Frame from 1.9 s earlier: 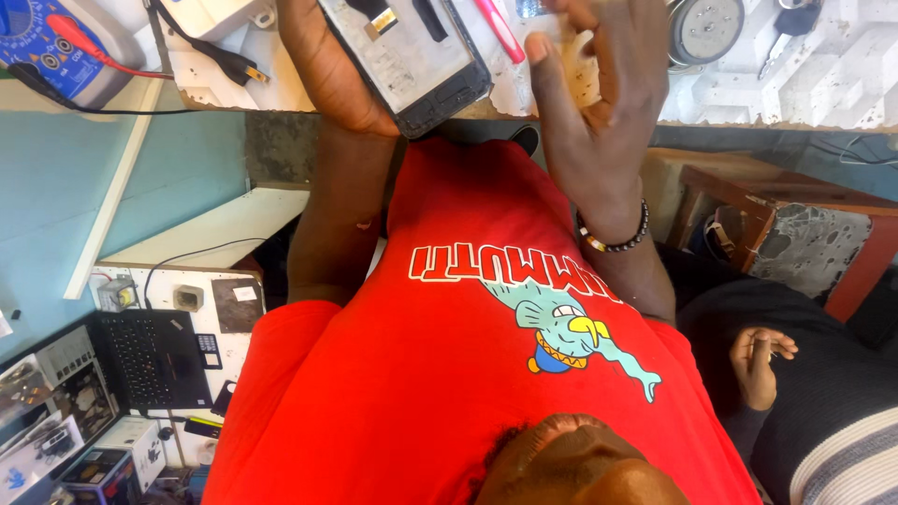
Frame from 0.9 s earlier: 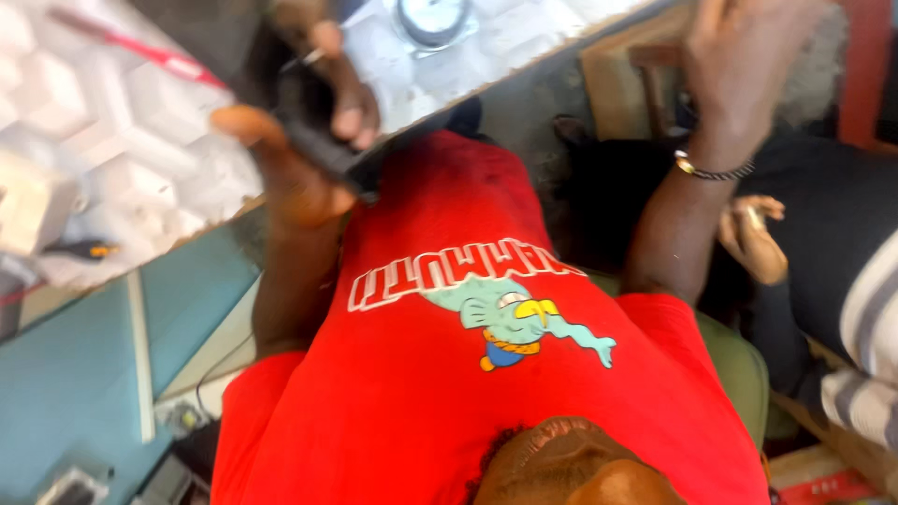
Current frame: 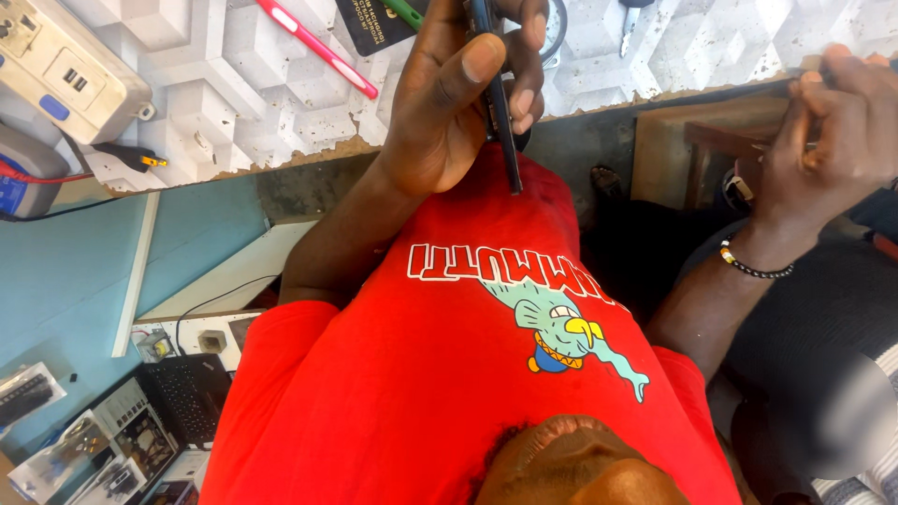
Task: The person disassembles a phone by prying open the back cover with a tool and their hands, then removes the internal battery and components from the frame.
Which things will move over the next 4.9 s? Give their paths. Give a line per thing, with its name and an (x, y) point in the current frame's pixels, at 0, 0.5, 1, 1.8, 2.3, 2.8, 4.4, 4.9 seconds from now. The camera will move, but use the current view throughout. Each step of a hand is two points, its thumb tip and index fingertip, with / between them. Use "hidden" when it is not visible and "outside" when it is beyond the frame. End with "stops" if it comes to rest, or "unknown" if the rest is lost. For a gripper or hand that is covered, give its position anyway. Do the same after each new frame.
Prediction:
black smartphone without back cover: (495, 84) (471, 82) (461, 76) (471, 75) (402, 76) (389, 92) (355, 39) (362, 70)
small silvery pry blade: (811, 63) (725, 64) (545, 67) (493, 68) (415, 156) (390, 165) hidden hidden
left hand: (479, 58)/(505, 6) (457, 63)/outside (427, 74)/(518, 11) (394, 55)/(523, 32) (297, 9)/(392, 17) (310, 30)/(381, 47) (321, 43)/(322, 29) unknown
right hand: (807, 95)/(812, 85) (691, 139)/(745, 105) (565, 109)/(587, 87) (517, 89)/(531, 62) (426, 170)/(429, 148) (403, 180)/(408, 149) (467, 147)/(478, 112) (459, 138)/(468, 112)

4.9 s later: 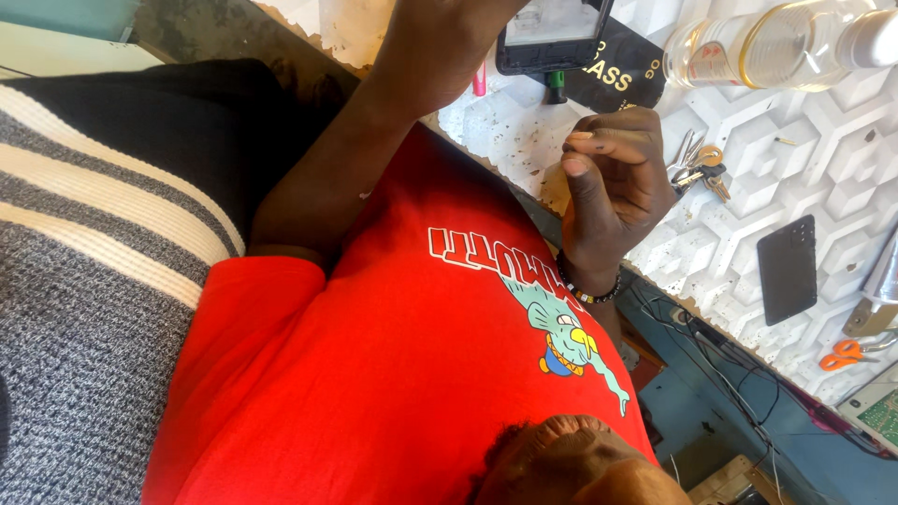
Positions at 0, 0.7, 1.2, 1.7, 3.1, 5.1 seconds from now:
black smartphone without back cover: (527, 36) (489, 64) (512, 76) (499, 79) (572, 119) (651, 213)
right hand: (567, 153)/(582, 141) (601, 151)/(618, 153) (561, 105)/(584, 106) (608, 108)/(635, 114) (700, 234)/(726, 243) (820, 251)/(825, 249)

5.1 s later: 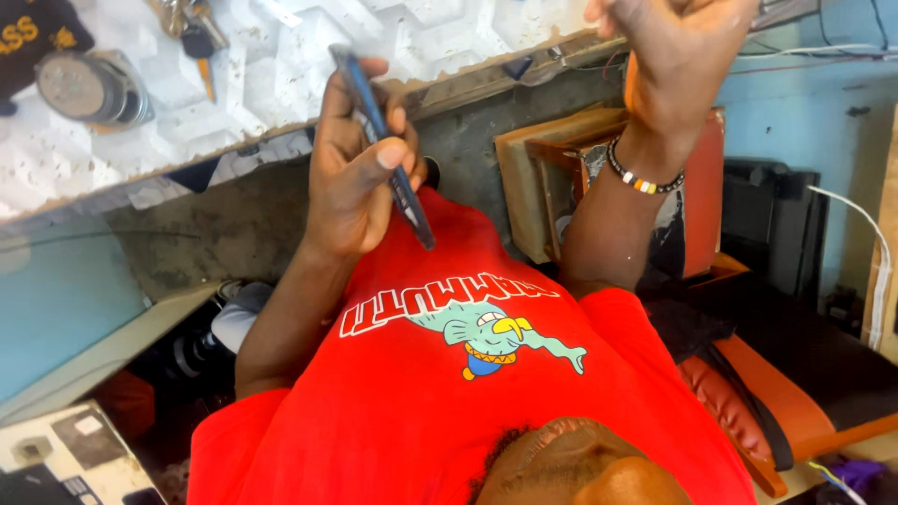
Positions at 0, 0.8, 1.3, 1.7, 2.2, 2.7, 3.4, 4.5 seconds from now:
black smartphone without back cover: (383, 147) (330, 154) (331, 151) (298, 145) (291, 144) (307, 139) (316, 147) (392, 154)
small silvery pry blade: hidden (241, 197) (265, 185) (250, 192) (265, 165) (374, 86) hidden outside
left hand: (399, 149)/(373, 68) (364, 203)/(294, 67) (385, 203)/(281, 79) (369, 178)/(257, 100) (366, 163)/(252, 111) (350, 149)/(277, 83) (366, 174)/(268, 66) (467, 175)/(343, 87)
right hand: outside (327, 160)/(339, 131) (346, 139)/(352, 112) (338, 142)/(345, 125) (342, 125)/(354, 103) (427, 63)/(441, 41) outside (410, 144)/(365, 85)

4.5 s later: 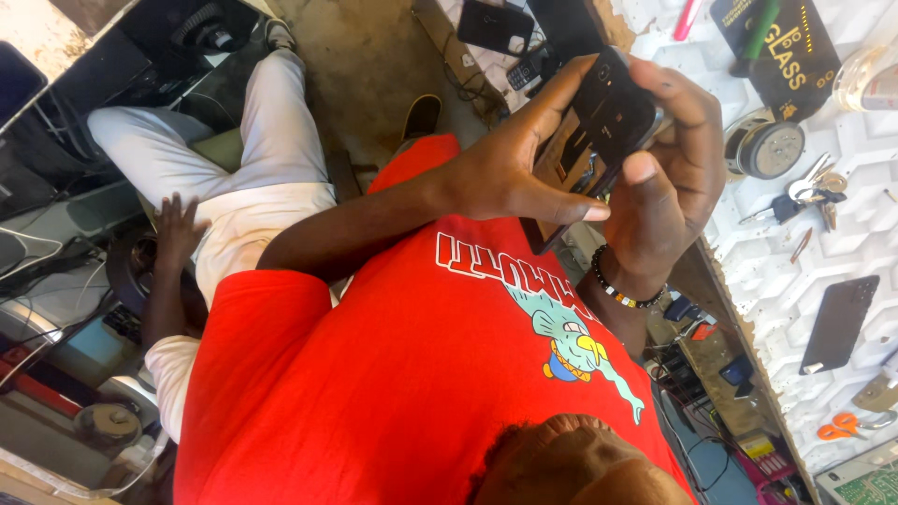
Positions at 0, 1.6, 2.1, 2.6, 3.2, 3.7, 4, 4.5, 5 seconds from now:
black smartphone without back cover: (589, 144) (550, 181) (528, 172) (627, 187) (744, 181) (732, 149) (712, 151) (704, 153) (699, 153)
thin SIM ejector pin: hidden hidden hidden hidden hidden (759, 95) (783, 103) (783, 110) hidden
right hand: (640, 164)/(647, 90) (544, 214)/(541, 215) (532, 208)/(526, 201) (591, 182)/(568, 169) (720, 201)/(769, 110) (706, 186)/(802, 123) (687, 180)/(779, 132) (676, 181)/(772, 140) (661, 184)/(757, 158)

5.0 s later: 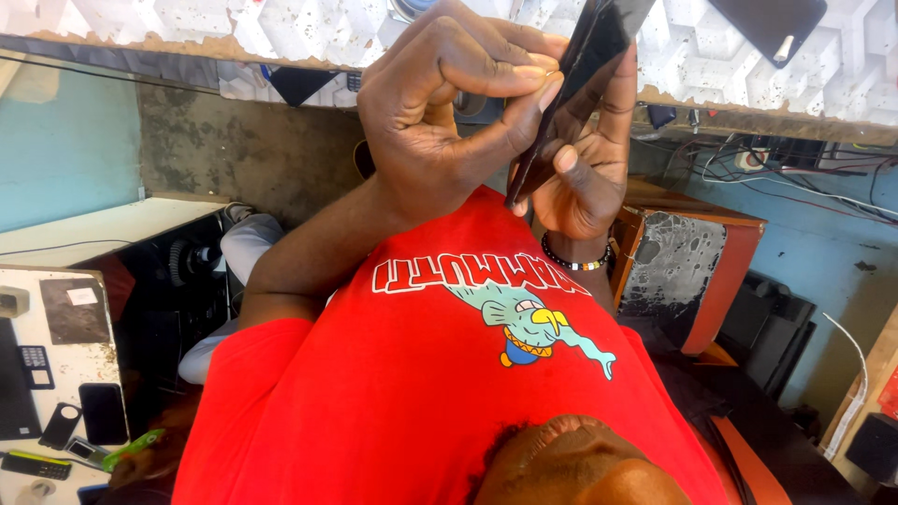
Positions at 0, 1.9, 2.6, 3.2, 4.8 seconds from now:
black smartphone without back cover: (575, 91) (608, 119) (542, 146) (515, 159) (539, 147)
left hand: (546, 79)/(520, 87) (278, 77)/(281, 71) (477, 144)/(480, 129) (466, 151)/(456, 152) (416, 146)/(415, 143)
right hand: (562, 148)/(633, 44) (593, 175)/(647, 97) (552, 190)/(597, 118) (525, 196)/(557, 125) (530, 178)/(573, 92)

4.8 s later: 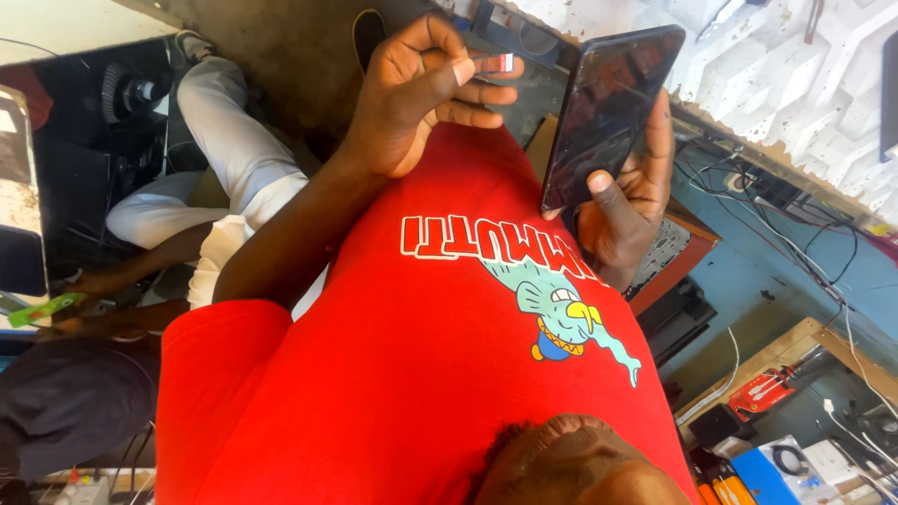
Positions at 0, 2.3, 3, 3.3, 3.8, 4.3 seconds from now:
black smartphone without back cover: (608, 119) (642, 112) (665, 108) (674, 107) (646, 93) (542, 36)
left hand: (465, 68)/(463, 63) outside (642, 105)/outside (654, 102)/outside (624, 120)/outside (525, 30)/outside
right hand: (590, 156)/(668, 64) (598, 163)/(652, 69) (655, 152)/outside (674, 144)/(634, 68) (659, 205)/(598, 53) (621, 58)/outside

